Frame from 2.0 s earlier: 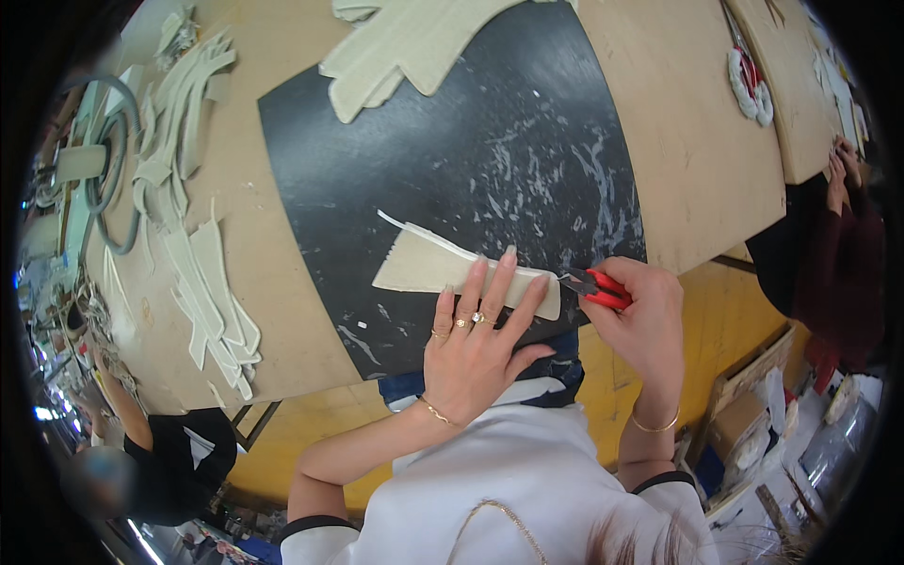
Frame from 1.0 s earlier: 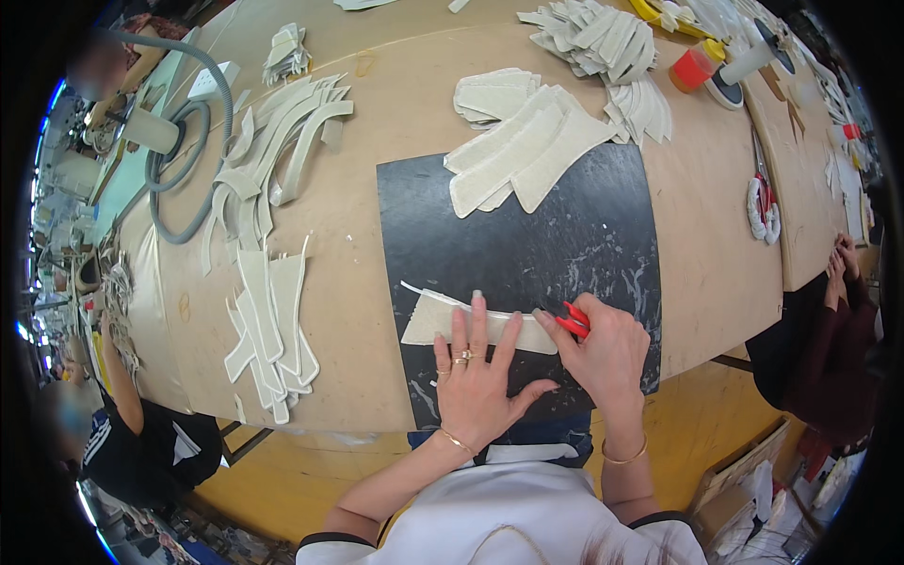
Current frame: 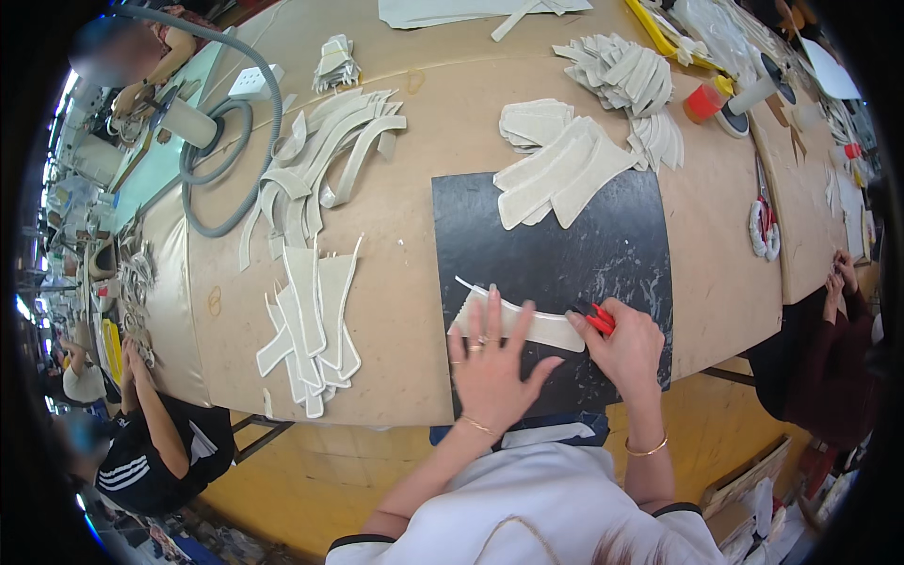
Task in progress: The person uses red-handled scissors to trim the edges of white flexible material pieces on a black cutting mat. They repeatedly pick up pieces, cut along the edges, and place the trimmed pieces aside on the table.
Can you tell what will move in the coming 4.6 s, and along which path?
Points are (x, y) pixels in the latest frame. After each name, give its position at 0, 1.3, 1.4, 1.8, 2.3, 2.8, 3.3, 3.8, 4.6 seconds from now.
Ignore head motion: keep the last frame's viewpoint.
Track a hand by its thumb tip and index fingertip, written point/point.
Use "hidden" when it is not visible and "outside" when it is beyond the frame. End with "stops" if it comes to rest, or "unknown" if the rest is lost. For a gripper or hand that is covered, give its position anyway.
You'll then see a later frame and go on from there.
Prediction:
red-handled thread snips: (597, 319) (586, 357) (589, 361) (579, 373) (580, 377) (566, 381) (636, 396) (607, 341) (592, 333)
flared cream fabric piece: (511, 322) (501, 339) (500, 340) (498, 339) (498, 340) (500, 342) (510, 355) (514, 356) (513, 367)
thin white tape strip: (557, 316) (572, 326) (573, 326) (571, 330) (571, 330) (571, 330) (598, 351) (575, 329) (560, 329)
left hand: (555, 357)/(521, 302) (539, 355)/(558, 325) (534, 355)/(560, 325) (537, 352)/(559, 329) (537, 350)/(560, 330) (542, 352)/(563, 334) (538, 349)/(546, 313) (535, 362)/(556, 332) (528, 360)/(555, 333)
right hand: (573, 316)/(611, 335) (593, 347)/(584, 328) (592, 349)/(586, 327) (585, 361)/(579, 342) (593, 364)/(579, 340) (576, 375)/(574, 346) (627, 403)/(627, 363) (590, 342)/(608, 333) (573, 332)/(599, 340)

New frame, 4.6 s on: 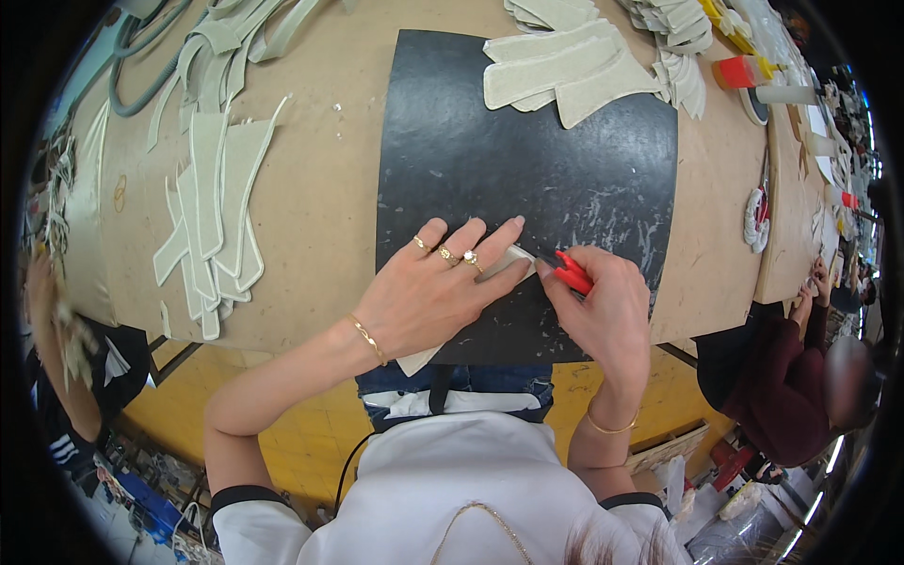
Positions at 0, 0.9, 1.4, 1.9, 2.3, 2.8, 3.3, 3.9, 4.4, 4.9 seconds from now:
red-handled thread snips: (568, 271) (573, 261) (571, 267) (575, 244) (526, 241) (503, 261) (493, 272) (485, 277) (480, 280) (477, 281)
flared cream fabric piece: (460, 297) (471, 296) (474, 299) (476, 309) (498, 280) (495, 274) (492, 270) stops
thin white tape strip: (528, 257) (526, 250) (531, 254) (534, 229) (493, 190) (478, 191) (480, 195) stops
left hand: (481, 289)/(522, 261) (485, 304)/(512, 268) (478, 300)/(515, 268) (469, 261)/(505, 219) (458, 236)/(451, 191) (447, 226)/(461, 188) (446, 229)/(455, 187) stops
right hand: (545, 264)/(574, 282) (542, 255)/(575, 280) (550, 270)/(568, 282) (566, 247)/(578, 238) (535, 242)/(517, 203) (510, 250)/(491, 199) (510, 259)/(491, 208) (510, 270)/(490, 212) stops

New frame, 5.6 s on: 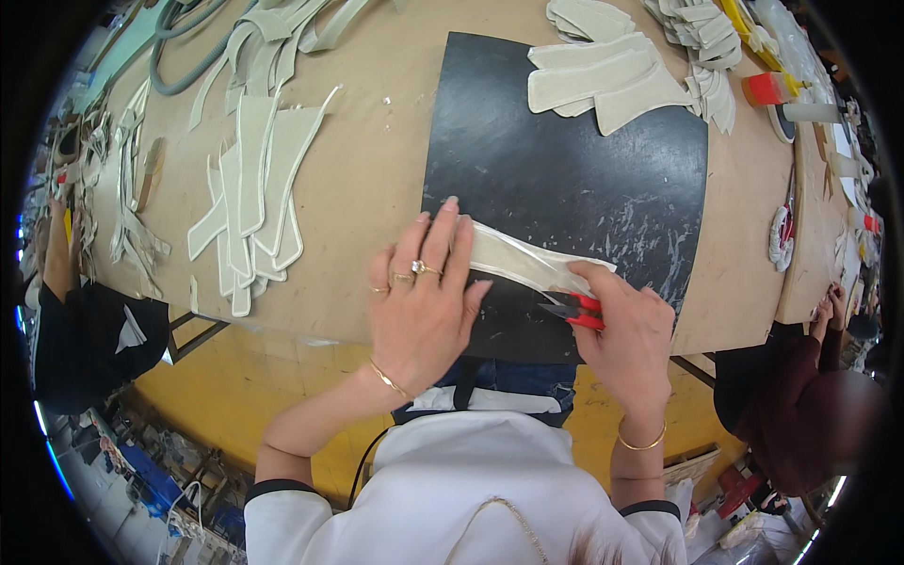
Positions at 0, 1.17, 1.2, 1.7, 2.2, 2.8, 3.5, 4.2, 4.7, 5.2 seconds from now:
red-handled thread snips: (579, 311) (579, 273) (591, 274) (631, 295) (626, 293) (566, 257) (590, 268) (552, 259) (597, 292) (605, 292)
flared cream fabric piece: (530, 264) (523, 273) (527, 267) (532, 275) (531, 278) (527, 273) (523, 269) (509, 258) (519, 261) (520, 262)
thin white tape strip: (545, 263) (524, 254) (532, 253) (570, 273) (571, 274) (527, 252) (556, 262) (521, 253) (552, 267) (561, 268)
left hand: (473, 284)/(463, 224) (502, 314)/(501, 258) (502, 313)/(500, 255) (500, 297)/(471, 230) (495, 305)/(503, 252) (496, 305)/(511, 251) (499, 301)/(543, 262) (493, 313)/(533, 272) (492, 290)/(513, 224) (483, 290)/(522, 239)
right hand: (575, 312)/(576, 266) (548, 273)/(569, 277) (562, 278)/(581, 284) (596, 291)/(621, 311) (594, 292)/(621, 308) (543, 255)/(579, 269) (571, 273)/(599, 285) (534, 260)/(556, 263) (570, 285)/(587, 307) (580, 282)/(597, 304)

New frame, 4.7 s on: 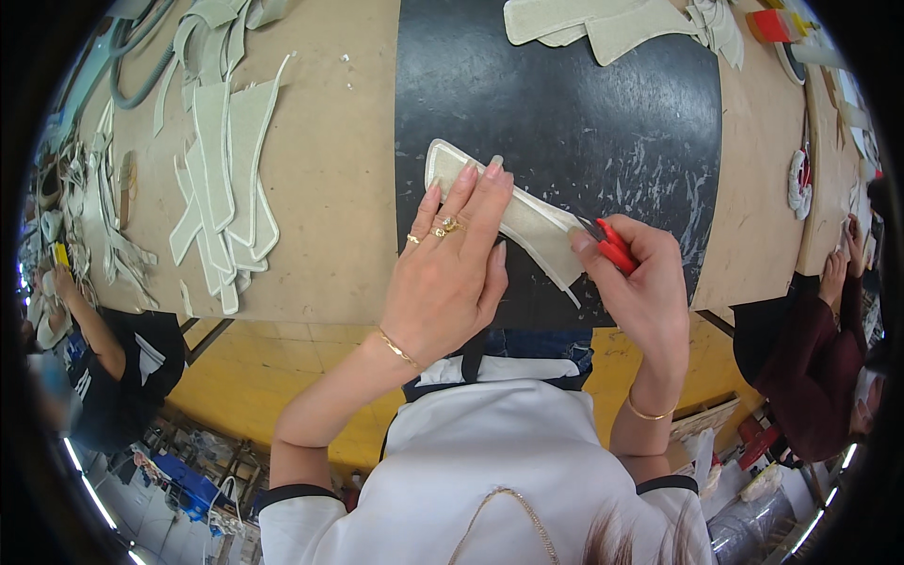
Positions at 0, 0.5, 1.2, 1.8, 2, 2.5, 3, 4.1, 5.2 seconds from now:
red-handled thread snips: (610, 246) (619, 246) (625, 242) (618, 235) (592, 240) (662, 256) (660, 259) (649, 240) (688, 277)
thin white tape strip: (557, 220) (565, 222) (575, 227) (560, 222) (553, 239) (613, 243) (609, 250) (597, 235) (619, 253)
left hand: (491, 252)/(506, 176) (480, 252)/(519, 192) (482, 249)/(544, 217) (508, 278)/(557, 233) (508, 279)/(551, 237) (509, 274)/(544, 213) (511, 272)/(543, 215) (511, 273)/(559, 223) (533, 280)/(594, 232)
right hand: (579, 240)/(600, 264) (590, 235)/(611, 259) (602, 236)/(626, 257) (595, 236)/(626, 249) (575, 243)/(597, 240) (628, 249)/(651, 271) (625, 246)/(644, 273) (619, 238)/(646, 263) (666, 278)/(683, 297)

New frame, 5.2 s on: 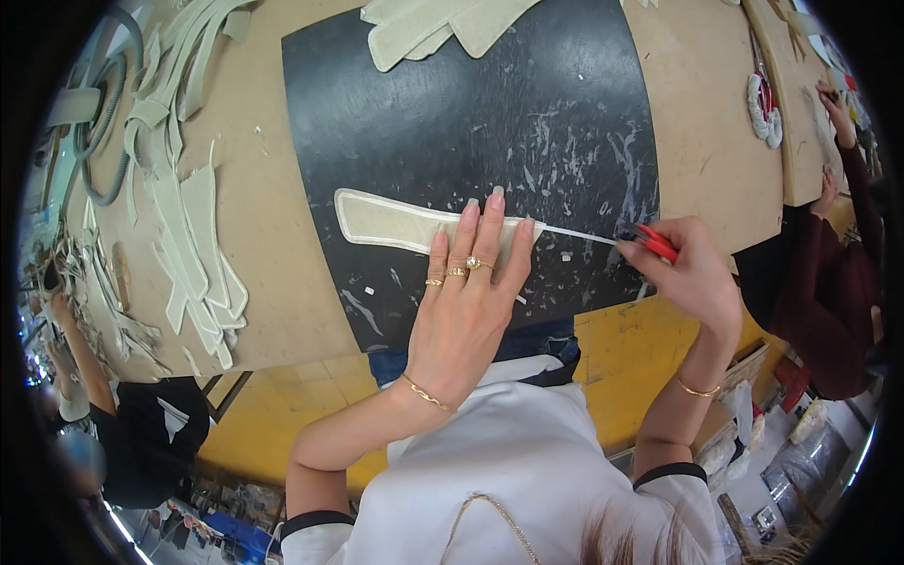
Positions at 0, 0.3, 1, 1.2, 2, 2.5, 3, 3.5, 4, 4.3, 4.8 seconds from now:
red-handled thread snips: (653, 243) (750, 183) (489, 145) (474, 129) (538, 125) (529, 154) (504, 178) (535, 162) (553, 108) (541, 114) (617, 183)
flared cream fabric piece: (444, 233) (413, 220) (386, 232) (390, 229) (343, 245) (181, 258) stops
flared cream fabric piece: (492, 20) (492, 20) (492, 20) (492, 20) (492, 20) (492, 20) (508, 4) (468, 3) (358, 116) (365, 110) (386, 150)
thin white tape strip: (581, 234) (617, 189) (537, 92) (545, 90) (559, 90) (550, 94) (550, 94) (550, 94) (529, 96) (508, 110) (524, 163)
left hand: (482, 285)/(529, 224) (503, 261)/(485, 185) (456, 216)/(426, 161) (460, 217)/(432, 164) (370, 254)/(327, 220) (270, 201)/(233, 178) (488, 31)/(469, 1) (440, 25)/(429, 16) (360, 213)/(273, 191) (409, 194)/(387, 130) (498, 232)/(489, 163)
right hand: (626, 250)/(653, 265) (730, 185)/(751, 194) (494, 169)/(503, 129) (481, 150)/(485, 114) (519, 120)/(535, 92) (491, 144)/(515, 119) (487, 168)/(486, 152) (500, 142)/(515, 134) (549, 119)/(547, 78) (555, 121)/(559, 102) (564, 188)/(568, 166)

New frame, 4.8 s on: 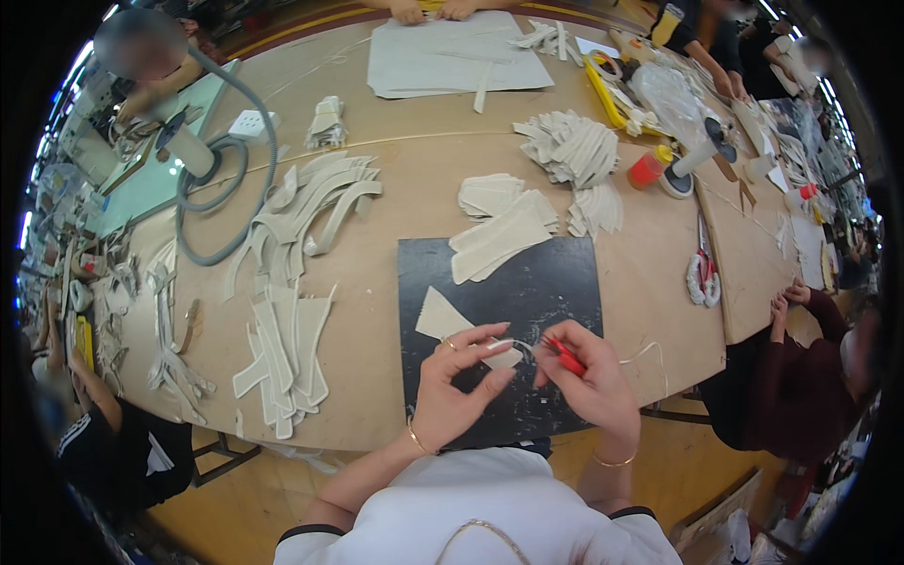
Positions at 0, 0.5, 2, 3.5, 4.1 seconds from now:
red-handled thread snips: (565, 356) (590, 366) (428, 384) (509, 378) (489, 346)
thin white tape strip: (524, 346) (466, 343) (379, 419) (464, 383) (462, 340)
left hand: (509, 377)/(509, 347) (321, 291)/(334, 287) (395, 432)/(393, 425) (442, 372)/(443, 362) (442, 334)/(437, 327)
right hand: (541, 359)/(544, 349) (562, 383)/(578, 356) (407, 431)/(397, 438) (475, 390)/(472, 387) (474, 345)/(487, 361)

